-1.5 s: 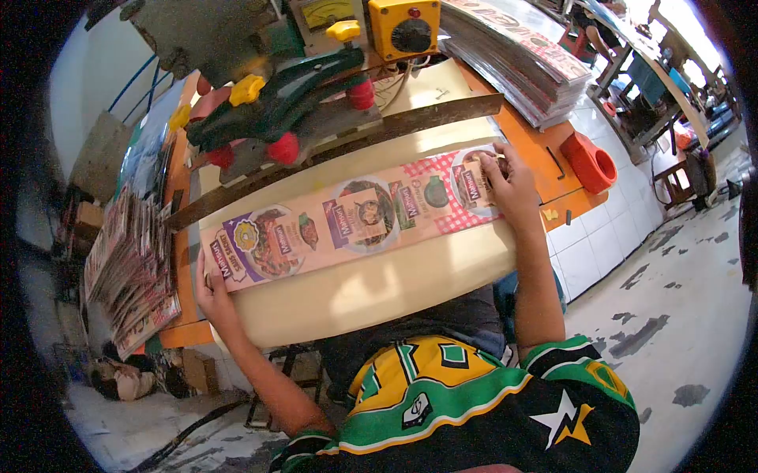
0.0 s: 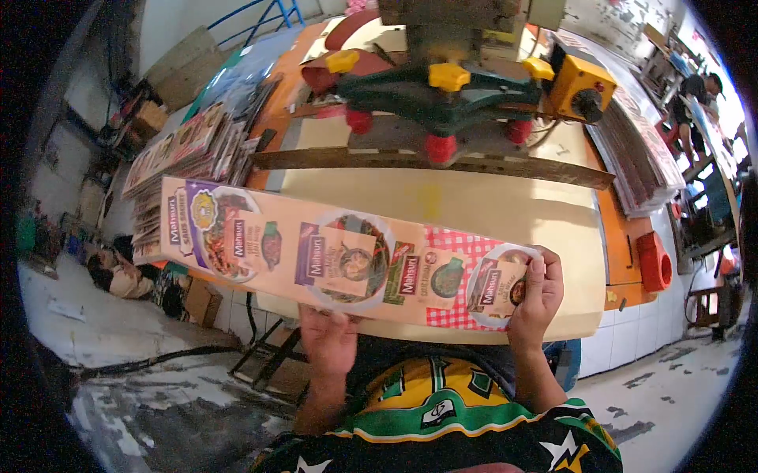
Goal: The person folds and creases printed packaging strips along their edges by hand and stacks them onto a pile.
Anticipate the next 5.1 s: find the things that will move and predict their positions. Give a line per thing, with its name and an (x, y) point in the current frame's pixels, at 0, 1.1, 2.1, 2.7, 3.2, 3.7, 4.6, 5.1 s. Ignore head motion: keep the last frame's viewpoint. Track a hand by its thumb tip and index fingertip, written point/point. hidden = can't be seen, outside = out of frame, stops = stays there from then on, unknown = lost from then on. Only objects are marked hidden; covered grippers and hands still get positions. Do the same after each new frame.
pink printed packaging strip: (346, 261) (177, 145) (157, 155) (162, 154) (163, 153) (163, 154) (171, 147) (171, 147)
left hand: (339, 317)/(312, 273) (153, 157)/(159, 161) (192, 119)/(181, 103) (215, 131)/(210, 108) (209, 131)/(203, 112) (203, 133)/(196, 118) (324, 258)/(320, 241) (320, 261)/(319, 246)
right hand: (539, 259)/(530, 254) (507, 262)/(502, 265) (506, 264)/(502, 265) (509, 263)/(504, 266) (509, 264)/(504, 266) (508, 264)/(504, 265) (585, 250)/(579, 246) (686, 186)/(689, 182)

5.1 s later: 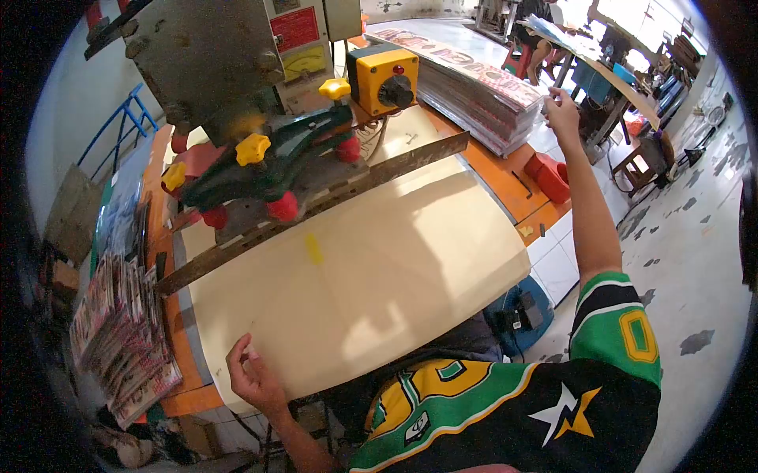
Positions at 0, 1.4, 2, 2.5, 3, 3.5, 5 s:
pink printed packaging strip: (465, 63) (470, 62) (483, 70) (496, 99) (491, 110) (506, 97) (326, 272)
left hand: (251, 352)/(244, 339) (260, 350)/(258, 340) (271, 354)/(268, 344) outside unknown
right hand: (546, 96)/(548, 91) (539, 82)/(540, 89) (572, 99)/(565, 100) (596, 156)/(582, 148) (586, 161)/(570, 153) (590, 167)/(577, 156) (462, 214)/(441, 192)

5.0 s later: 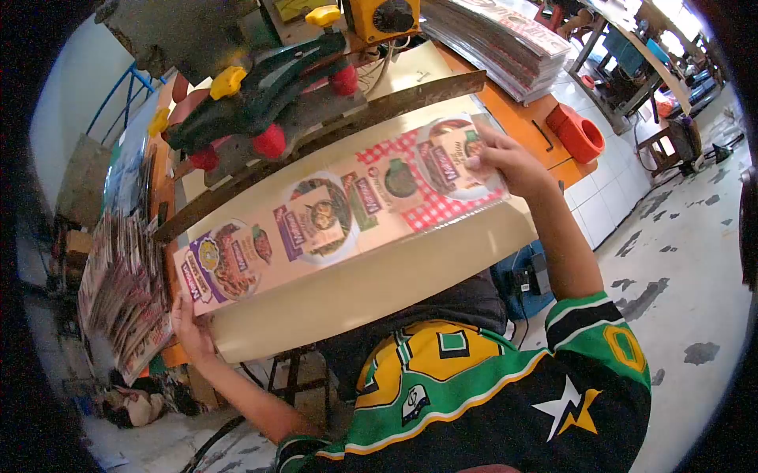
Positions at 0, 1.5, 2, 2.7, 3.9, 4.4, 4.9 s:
pink printed packaging strip: (324, 214) (313, 216) (311, 214) (325, 215) (328, 215) (341, 210) (344, 212)
left hand: (183, 295)/(185, 289) (178, 287)/(186, 287) (179, 291)/(182, 286) (182, 288)/(184, 279) (177, 265)/(182, 255) (178, 260)/(184, 257) (176, 258)/(183, 253)
right hand: (471, 156)/(450, 131) (427, 119)/(426, 120) (428, 129)/(406, 126) (450, 119)/(426, 121) (460, 111)/(441, 115) (454, 113)/(443, 115) (451, 112)/(440, 115)

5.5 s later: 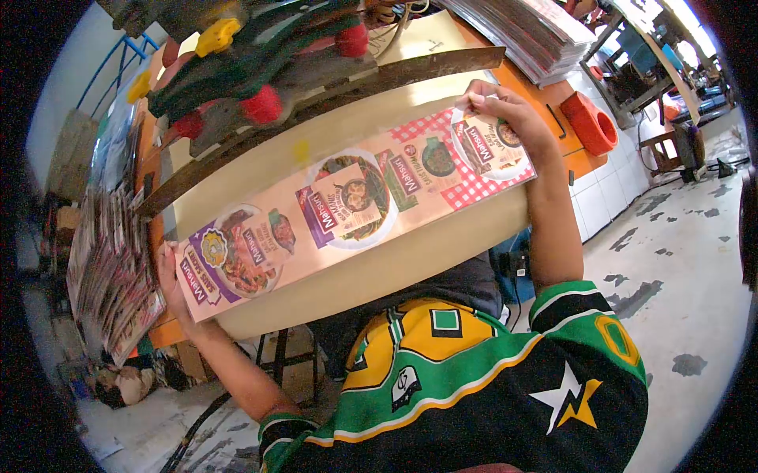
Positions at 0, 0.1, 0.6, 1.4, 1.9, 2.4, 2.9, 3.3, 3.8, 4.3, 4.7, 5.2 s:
pink printed packaging strip: (351, 199) (351, 199) (355, 206) (351, 205) (349, 202) (352, 202) (349, 201) (348, 200) (349, 202) (305, 225) (311, 225) (315, 217)
left hand: (168, 249)/(174, 247) (165, 249)/(173, 246) (168, 280)/(164, 264) (182, 285)/(179, 271) (182, 286)/(181, 271) (183, 287)/(181, 273) (183, 283)/(180, 270) (181, 284)/(179, 268) (181, 283)/(179, 267) (171, 295)/(165, 280) (174, 290)/(170, 275) (177, 288)/(174, 277)
right hand: (476, 97)/(468, 98) (477, 98)/(467, 102) (505, 142)/(505, 116) (499, 133)/(493, 118) (500, 136)/(490, 119) (502, 132)/(496, 120) (501, 132)/(496, 117) (498, 134)/(495, 121) (500, 132)/(494, 118) stops

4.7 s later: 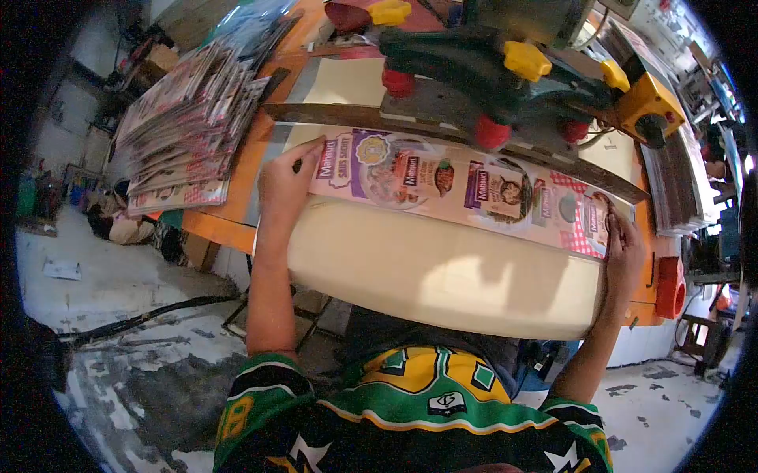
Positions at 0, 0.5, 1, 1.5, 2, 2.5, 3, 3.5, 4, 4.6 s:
pink printed packaging strip: (483, 189) (491, 186) (493, 187) (491, 187) (492, 186) (492, 185) (512, 189) stops
left hand: (318, 149)/(321, 138) (321, 151)/(320, 142) (324, 149)/(327, 137) (326, 149)/(326, 140) stops

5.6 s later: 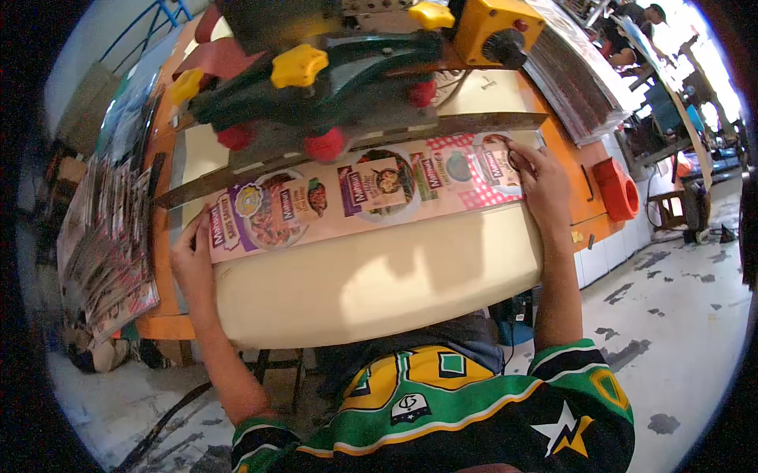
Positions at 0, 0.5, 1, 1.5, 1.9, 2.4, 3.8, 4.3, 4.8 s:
pink printed packaging strip: (377, 184) (368, 188) (359, 189) (359, 190) (375, 185) stops
left hand: (205, 219)/(204, 209) (204, 222)/(203, 210) (202, 222)/(203, 211) (203, 222)/(204, 213) (207, 219)/(206, 209) (205, 222)/(205, 211) (230, 257)/(217, 235) stops

